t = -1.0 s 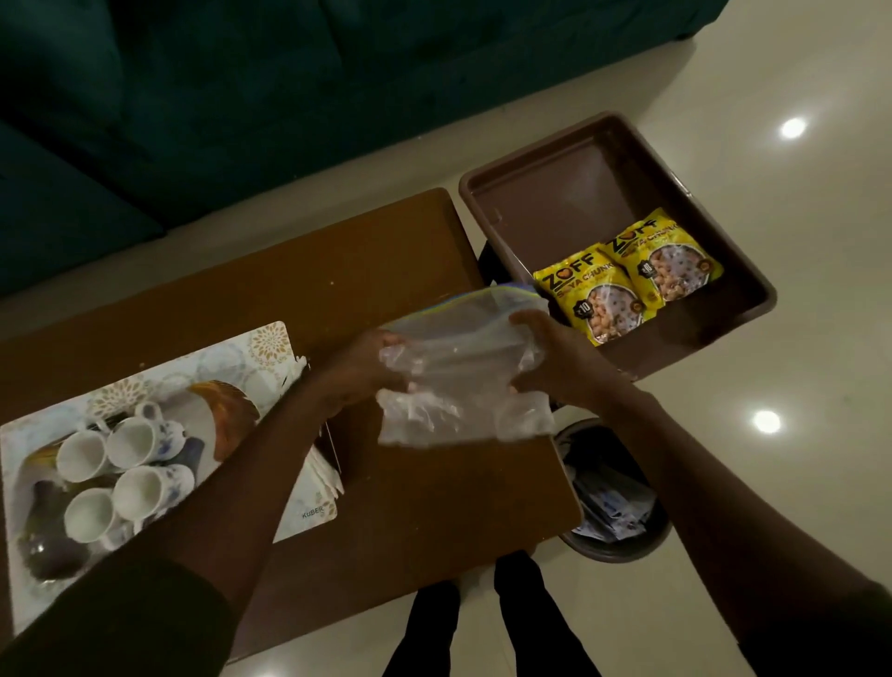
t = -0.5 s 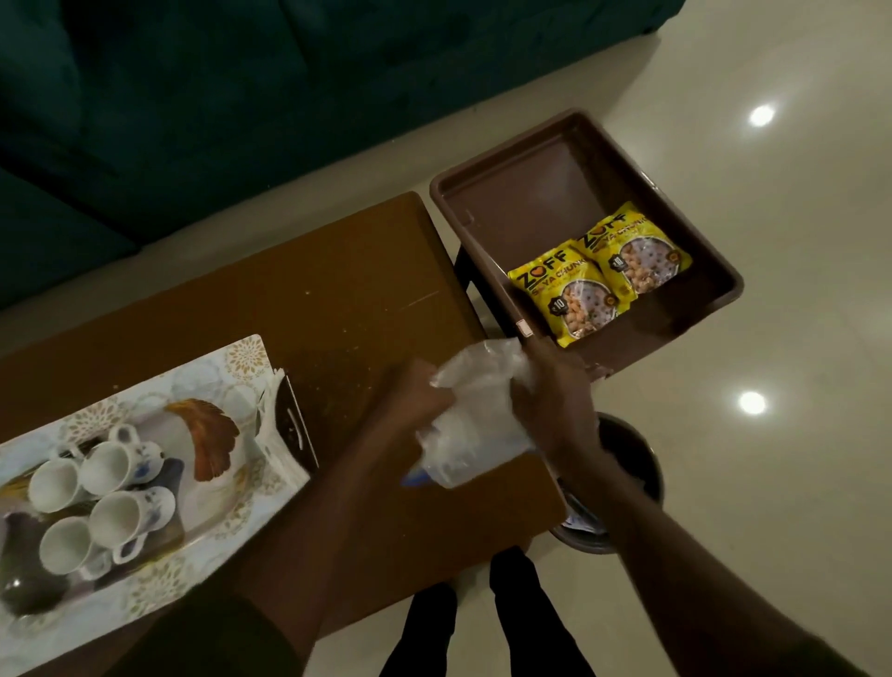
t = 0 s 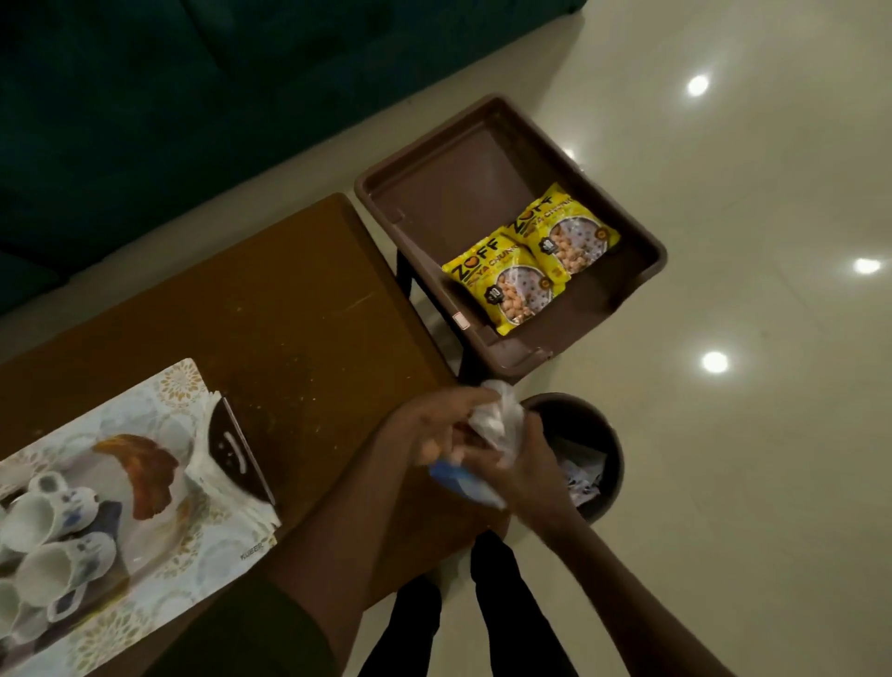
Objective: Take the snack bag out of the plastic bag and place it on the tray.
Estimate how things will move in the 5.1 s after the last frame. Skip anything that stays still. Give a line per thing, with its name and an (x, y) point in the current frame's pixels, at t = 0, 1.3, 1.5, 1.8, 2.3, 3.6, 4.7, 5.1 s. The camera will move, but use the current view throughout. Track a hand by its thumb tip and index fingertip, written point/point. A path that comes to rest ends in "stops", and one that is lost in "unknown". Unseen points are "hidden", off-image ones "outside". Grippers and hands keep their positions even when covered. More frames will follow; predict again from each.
clear plastic zip bag: (486, 438) (549, 453) (549, 453) (549, 453) (549, 453) (549, 453) hidden hidden
yellow Zoff snack bag: (505, 281) (505, 281) (505, 281) (505, 281) (506, 272) (455, 278) outside outside
yellow Zoff snack bag: (566, 232) (566, 232) (566, 232) (566, 232) (560, 228) (553, 185) (229, 413) (107, 499)
left hand: (499, 396)/(505, 417) (499, 338)/(500, 343) (482, 318)/(482, 318) (479, 306)/(475, 302) (509, 267)/(461, 279) (442, 284)/(420, 269) outside outside
right hand: (461, 451)/(485, 418) (610, 371)/(612, 356) (601, 323)/(602, 311) (601, 291)/(599, 282) (577, 224)/(585, 201) (552, 175)/(562, 154) unknown

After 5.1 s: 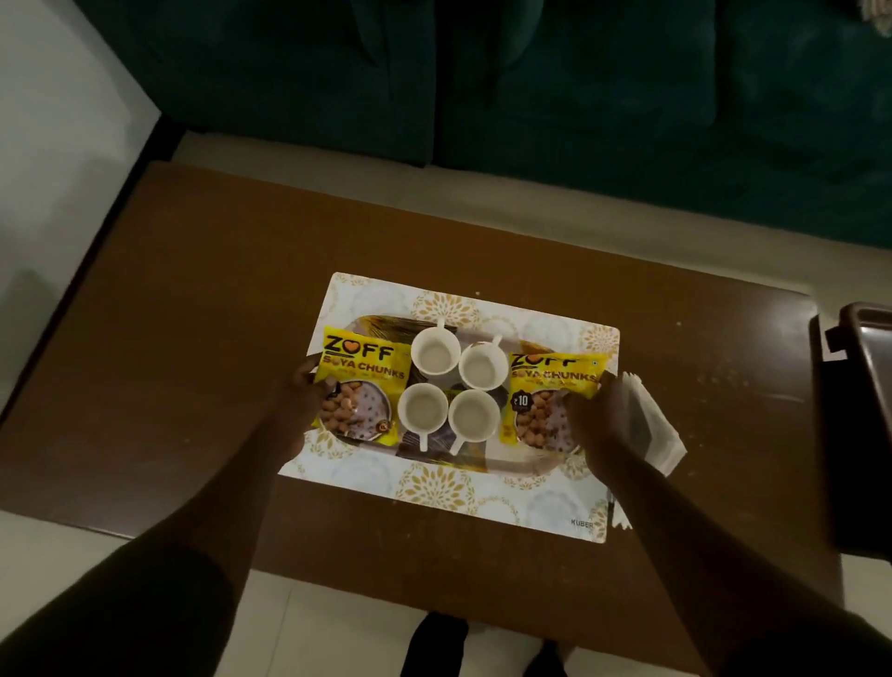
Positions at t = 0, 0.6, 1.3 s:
yellow Zoff snack bag: (552, 401) (540, 409) (549, 425)
left hand: (330, 382)/(333, 362) (339, 390)/(327, 354) (427, 343)/(415, 298)
right hand: (572, 393)/(581, 370) (559, 411)/(589, 384) (615, 393)/(631, 350)

